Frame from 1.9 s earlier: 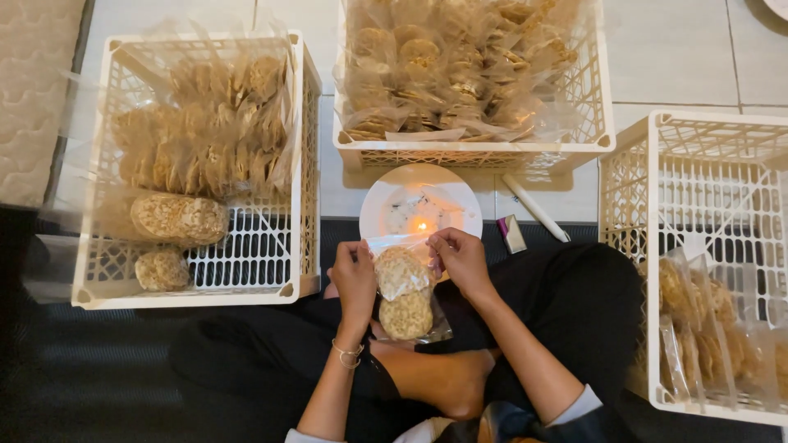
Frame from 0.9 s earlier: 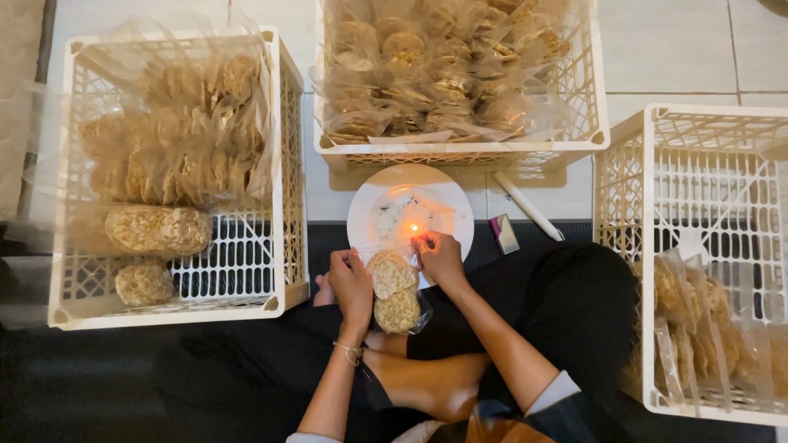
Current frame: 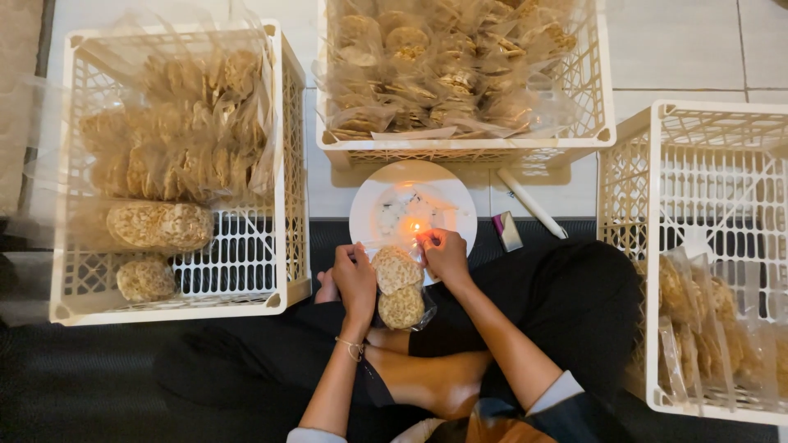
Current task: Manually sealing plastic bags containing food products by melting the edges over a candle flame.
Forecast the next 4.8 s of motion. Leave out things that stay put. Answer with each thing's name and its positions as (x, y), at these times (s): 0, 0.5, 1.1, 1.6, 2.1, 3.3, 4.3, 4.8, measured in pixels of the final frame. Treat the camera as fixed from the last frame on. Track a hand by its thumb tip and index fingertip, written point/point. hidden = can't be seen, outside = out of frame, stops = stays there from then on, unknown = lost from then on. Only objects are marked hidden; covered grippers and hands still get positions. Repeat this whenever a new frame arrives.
right hand: (420, 239)/(415, 245) (427, 239)/(419, 244) (429, 241)/(424, 246) (430, 246)/(427, 248) (429, 252)/(432, 239) (424, 252)/(426, 242) (423, 257)/(424, 240) (430, 251)/(431, 239)

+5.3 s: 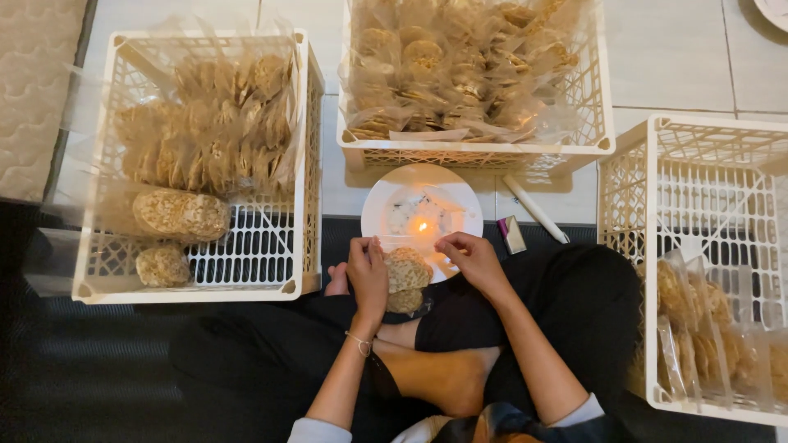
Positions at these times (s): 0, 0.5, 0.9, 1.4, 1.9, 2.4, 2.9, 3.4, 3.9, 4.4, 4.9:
left hand: (373, 240)/(376, 247) (370, 240)/(373, 248) (368, 237)/(373, 246) (367, 235)/(371, 244) (370, 235)/(373, 243) (374, 233)/(379, 243) (378, 231)/(383, 240) (382, 232)/(385, 240) (382, 233)/(382, 238) (385, 241)/(388, 247) (389, 245)/(390, 254)

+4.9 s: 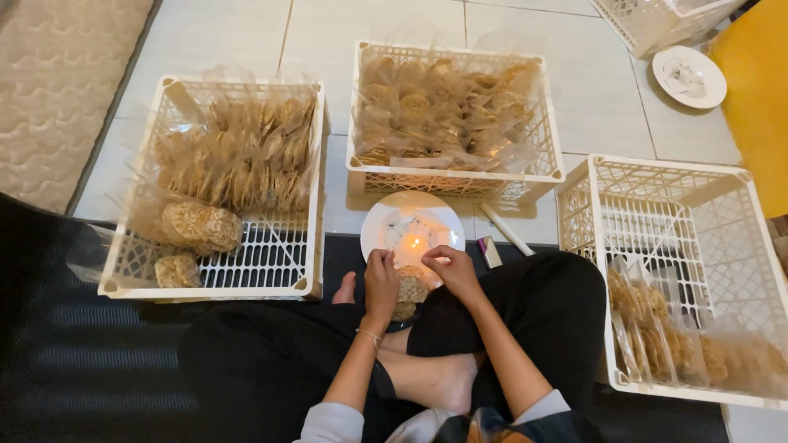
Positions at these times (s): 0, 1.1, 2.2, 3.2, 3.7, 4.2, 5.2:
left hand: (388, 252)/(389, 261) (383, 248)/(385, 255) (382, 243)/(382, 251) (383, 238)/(385, 246) (386, 239)/(387, 249) (391, 239)/(391, 248) (396, 242)/(399, 248)
right hand: (419, 259)/(422, 254) (428, 255)/(429, 252) (434, 258)/(436, 263) (438, 253)/(437, 258) (440, 253)/(439, 259) (441, 253)/(443, 261) (435, 256)/(436, 253)

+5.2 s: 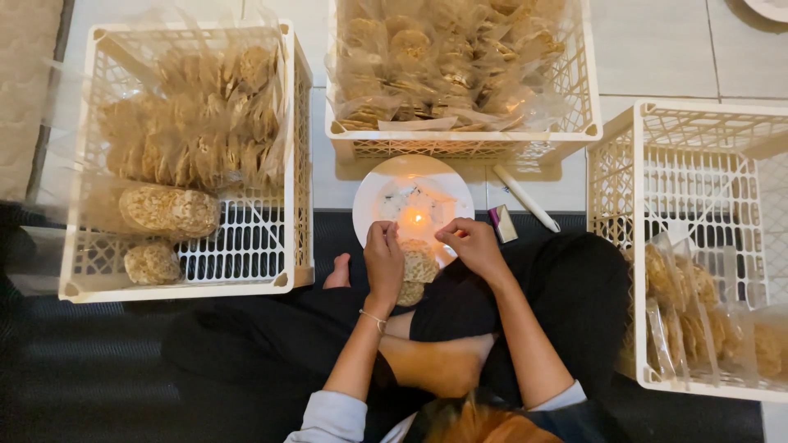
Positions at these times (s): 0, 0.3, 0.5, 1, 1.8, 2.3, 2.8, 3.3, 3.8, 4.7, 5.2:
right hand: (436, 237)/(437, 233) (431, 244)/(431, 225) (431, 239)/(433, 218) (438, 237)/(435, 217) (440, 239)/(438, 221) (440, 236)/(443, 241) (439, 234)/(441, 237) (444, 233)/(440, 237) (446, 235)/(441, 236) (452, 237)/(447, 240) (451, 239)/(450, 242)

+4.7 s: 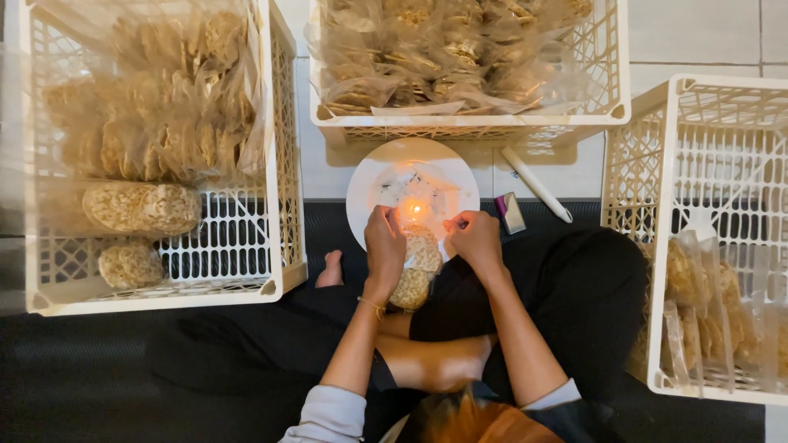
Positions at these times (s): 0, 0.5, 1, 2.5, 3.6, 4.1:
left hand: (395, 210)/(397, 220) (396, 215)/(398, 225) (402, 221)/(403, 226) (417, 227)/(416, 235) (417, 230)/(417, 228) (407, 226)/(410, 230)
right hand: (454, 226)/(449, 229) (452, 230)/(452, 233) (435, 233)/(434, 227) (434, 232)/(430, 210) (427, 227)/(427, 225) (429, 227)/(430, 225)

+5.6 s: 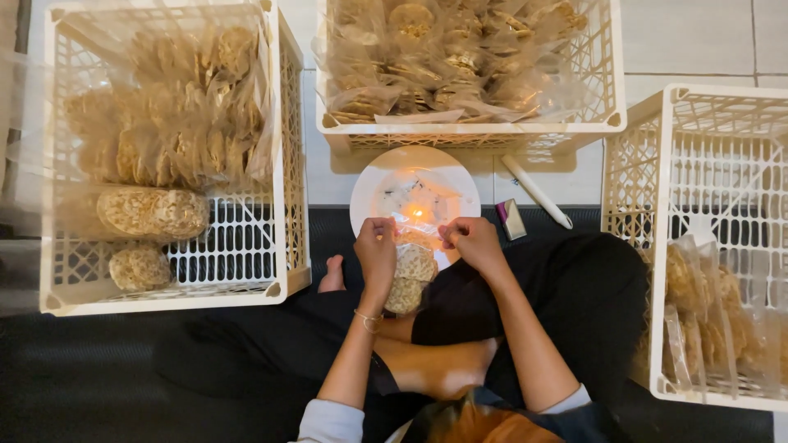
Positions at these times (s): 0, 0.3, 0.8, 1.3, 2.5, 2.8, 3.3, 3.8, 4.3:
clear plastic bag of round crackers: (411, 269) (414, 267) (417, 268) (417, 268) (423, 272) (428, 273) stops
left hand: (387, 222)/(392, 225) (394, 220)/(396, 224) (397, 218)/(399, 223) (400, 218)/(401, 222) (409, 228)/(410, 229) (414, 226)/(414, 228) (421, 231)/(422, 233) (425, 234)/(425, 235) (427, 235)/(426, 236)
right hand: (442, 231)/(440, 240) (450, 233)/(446, 241) (452, 234)/(448, 237) (454, 234)/(451, 239) (456, 237)/(453, 235) (440, 232)/(439, 230) (433, 236)/(436, 223) (438, 240)/(439, 220) (431, 235)/(432, 211)

